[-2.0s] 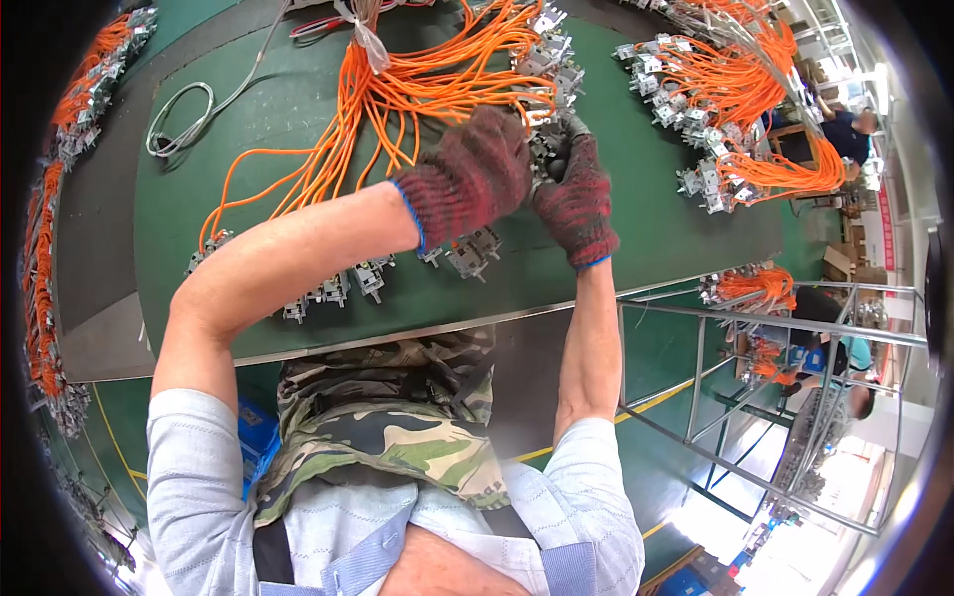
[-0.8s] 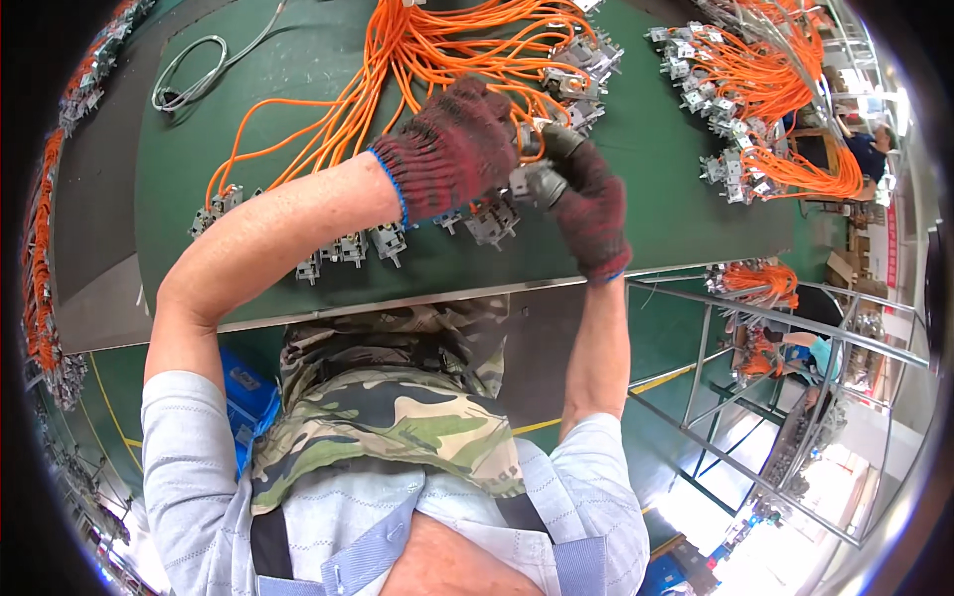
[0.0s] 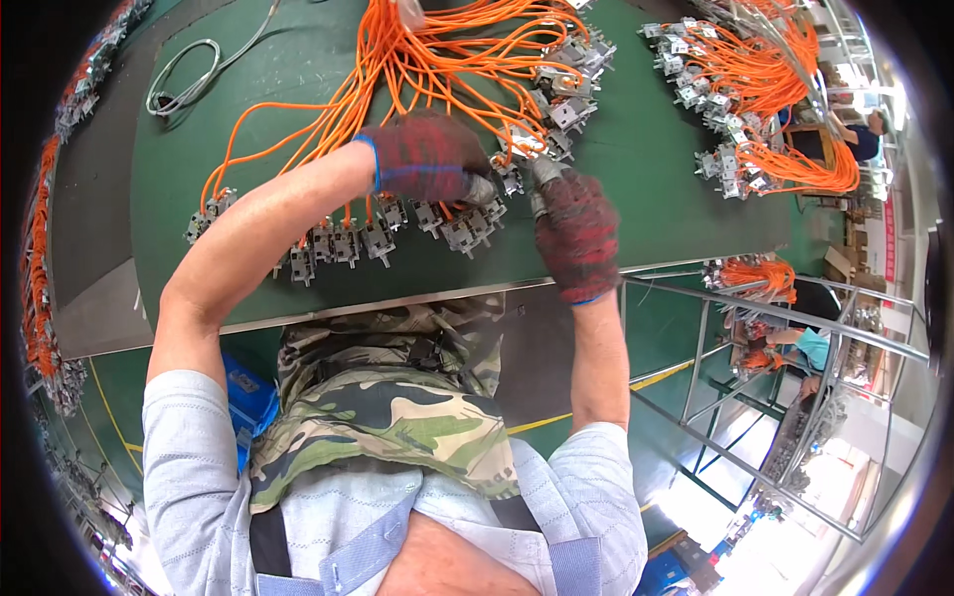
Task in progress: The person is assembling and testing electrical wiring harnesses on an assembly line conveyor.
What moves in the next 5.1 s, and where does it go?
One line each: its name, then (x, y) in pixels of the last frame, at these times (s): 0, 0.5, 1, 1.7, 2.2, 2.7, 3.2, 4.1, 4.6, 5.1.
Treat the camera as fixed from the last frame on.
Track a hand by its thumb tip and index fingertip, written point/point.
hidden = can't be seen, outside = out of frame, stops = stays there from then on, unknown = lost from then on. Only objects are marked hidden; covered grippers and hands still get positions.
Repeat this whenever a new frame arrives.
bundle of orange wires with metal switches: (402, 77) (407, 76) (394, 82) (393, 80) (392, 83) (391, 93) (393, 98) (392, 93) (390, 93) (385, 100)
left hand: (464, 191)/(468, 180) (499, 182)/(498, 162) (432, 213)/(441, 192) (434, 213)/(455, 181) (450, 209)/(456, 182) (446, 214)/(456, 182) (466, 199)/(476, 149) (459, 191)/(455, 161) (480, 196)/(487, 166) (458, 220)/(461, 194)
right hand: (545, 203)/(538, 171) (511, 238)/(525, 199) (520, 195)/(526, 164) (490, 155)/(529, 102) (507, 155)/(536, 88) (516, 177)/(517, 128) (519, 189)/(509, 148) (491, 218)/(497, 201) (535, 172)/(543, 134) (522, 213)/(527, 182)

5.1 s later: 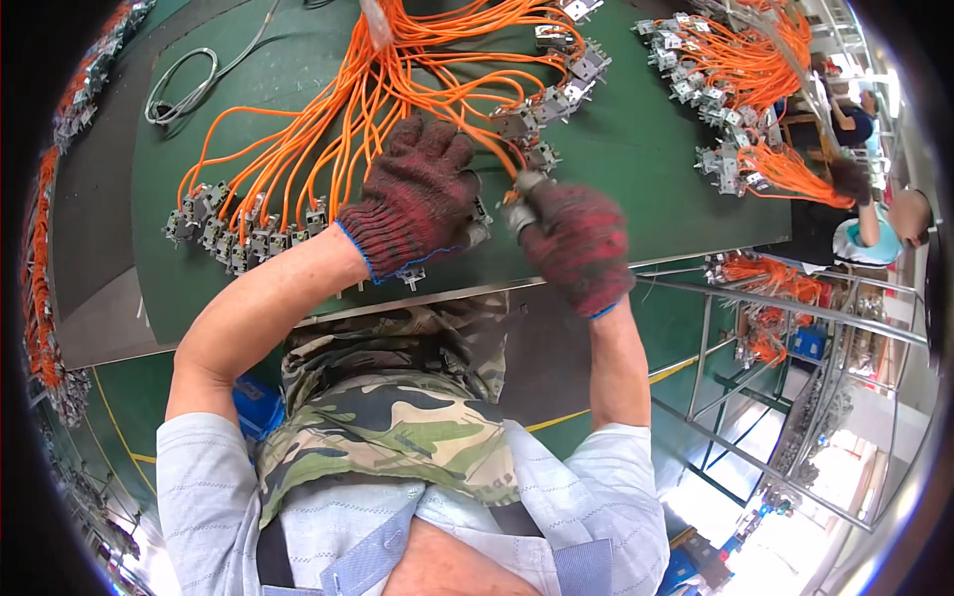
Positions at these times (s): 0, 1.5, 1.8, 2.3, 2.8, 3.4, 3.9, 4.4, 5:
bundle of orange wires with metal switches: (380, 101) (392, 102) (388, 94) (386, 94) (386, 100) (387, 95) (390, 90) (387, 89) (392, 82)
left hand: (457, 219)/(459, 193) (498, 156)/(509, 148) (496, 167)/(510, 163) (485, 169)/(510, 167) (496, 166)/(515, 168) (519, 141)/(524, 134) (500, 131)/(517, 117) (502, 132)/(511, 112) (518, 158)/(523, 137)
right hand: (520, 210)/(524, 178) (535, 210)/(549, 180) (550, 194)/(570, 150) (552, 100)/(553, 75) (565, 141)/(582, 120) (565, 131)/(569, 107) (534, 192)/(544, 172) (523, 210)/(527, 182) (601, 111)/(635, 83)

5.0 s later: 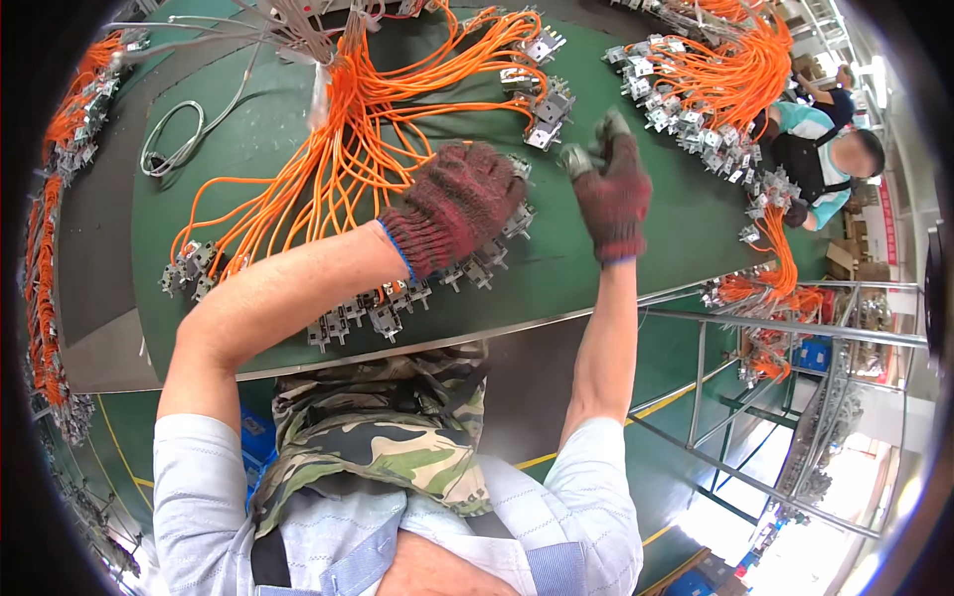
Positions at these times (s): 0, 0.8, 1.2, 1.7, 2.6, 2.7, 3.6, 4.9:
bundle of orange wires with metal switches: (361, 142) (348, 158) (335, 171) (342, 175) (337, 171) (338, 168) (338, 164) (345, 176)
left hand: (486, 210)/(490, 188) (411, 293)/(427, 261) (388, 295)/(414, 266) (484, 171)/(488, 163) (492, 182)/(503, 171) (496, 182)/(504, 173) (488, 209)/(488, 210) (522, 172)/(515, 146)
right hand: (567, 153)/(602, 120) (492, 282)/(481, 257) (532, 190)/(549, 153) (514, 230)/(516, 200) (492, 230)/(491, 175) (491, 228)/(492, 174) (488, 126)/(521, 88) (514, 237)/(547, 170)

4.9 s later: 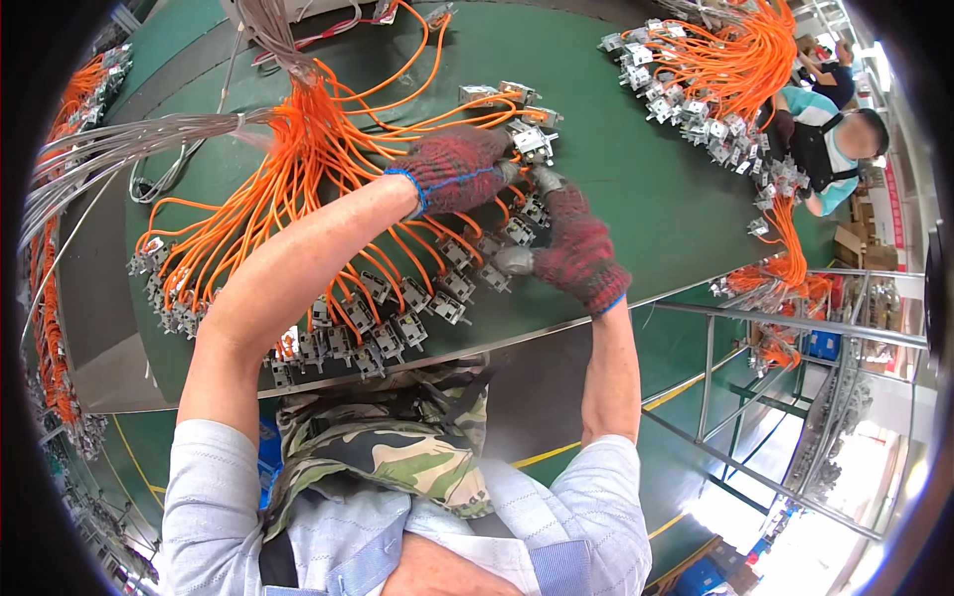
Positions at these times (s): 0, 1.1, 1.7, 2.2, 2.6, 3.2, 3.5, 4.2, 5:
left hand: (516, 177)/(508, 147) (534, 167)/(505, 121) (520, 170)/(518, 153) (518, 155)/(520, 100) (491, 105)/(483, 92) (502, 104)/(504, 101) (500, 113)/(503, 109) (482, 114)/(495, 116) (439, 16)/(434, 34)
right hand: (510, 245)/(543, 173) (534, 135)/(532, 106) (532, 136)/(530, 118) (538, 164)/(545, 152) (540, 117)/(555, 85) (553, 169)/(551, 141) (555, 120)/(570, 81) (511, 129)/(521, 83) (532, 113)/(518, 96)

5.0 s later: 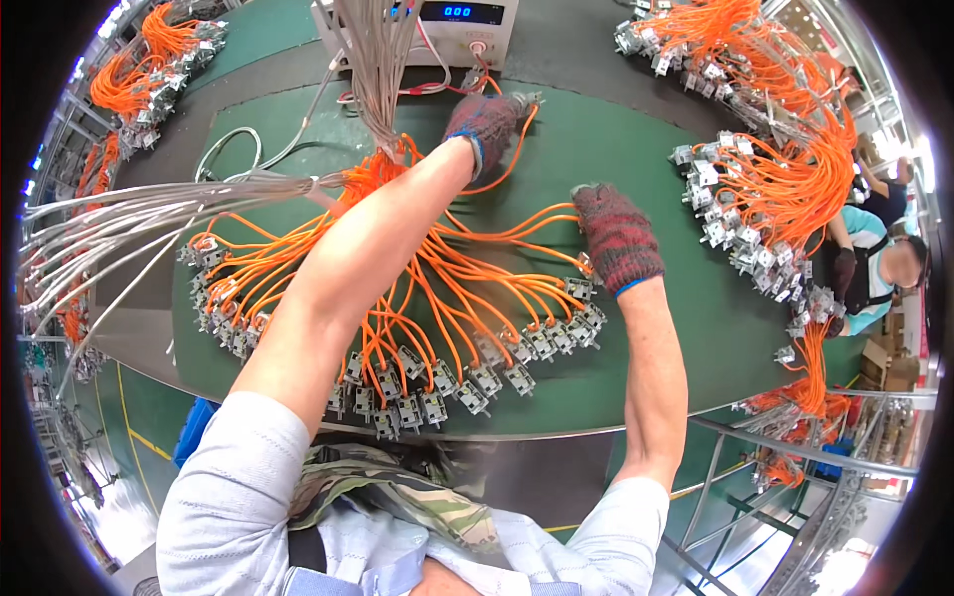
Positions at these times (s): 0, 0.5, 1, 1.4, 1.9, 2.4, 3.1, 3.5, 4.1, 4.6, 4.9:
bundle of orange wires with metal switches: (385, 261) (396, 253) (394, 250) (401, 254) (401, 253) (389, 264) (386, 257) (357, 250) (365, 243) stops
grey test cable with probe: (230, 164) (230, 164) (230, 164) (230, 164) (230, 164) (230, 164) (230, 164) (230, 164) (240, 161) (103, 177) (110, 301)
left hand: (523, 101)/(515, 118) (517, 102)/(519, 106) (544, 148)/(532, 137) (552, 233)/(557, 226) (549, 218)/(551, 217) (517, 251)/(524, 223) (453, 165)/(460, 150) (405, 152)/(401, 140) (308, 137)/(303, 136) (80, 152)/(96, 137) (91, 221)/(133, 183)
right hand: (593, 220)/(583, 200) (599, 229)/(587, 200) (596, 223)/(584, 194) (609, 264)/(617, 212) (567, 210)/(569, 191) (579, 236)/(592, 219) (609, 229)/(617, 215) (593, 189)/(599, 177) (606, 186)/(611, 175) (589, 187)/(620, 160) (321, 324)/(309, 211)

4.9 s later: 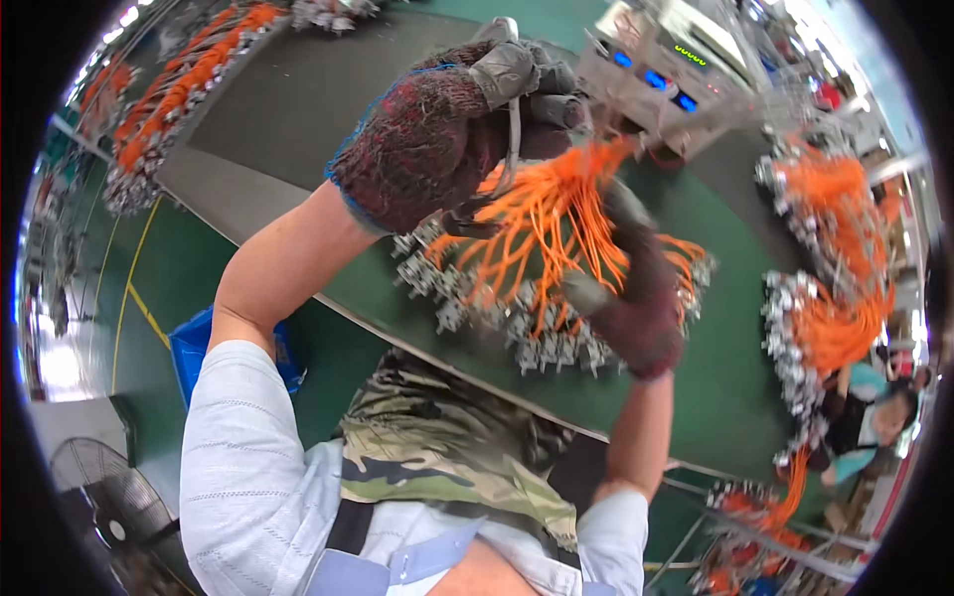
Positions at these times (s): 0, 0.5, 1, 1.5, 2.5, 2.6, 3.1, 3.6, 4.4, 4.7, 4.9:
grey test cable with probe: (511, 127) (593, 243) (699, 231) (686, 204) (664, 204) stops
left hand: (512, 49)/(557, 69) (554, 132)/(577, 148) (667, 283)/(678, 245) (680, 253)/(676, 243) stops
right hand: (576, 275)/(617, 195) (559, 384)/(592, 321) (680, 436)/(680, 415) (764, 256)/(769, 248) (725, 241)/(726, 232) (725, 241)/(725, 232) (724, 241)/(725, 234) (725, 240)/(728, 232) (713, 244)/(717, 236) (703, 246)/(708, 236) (701, 246)/(705, 235)

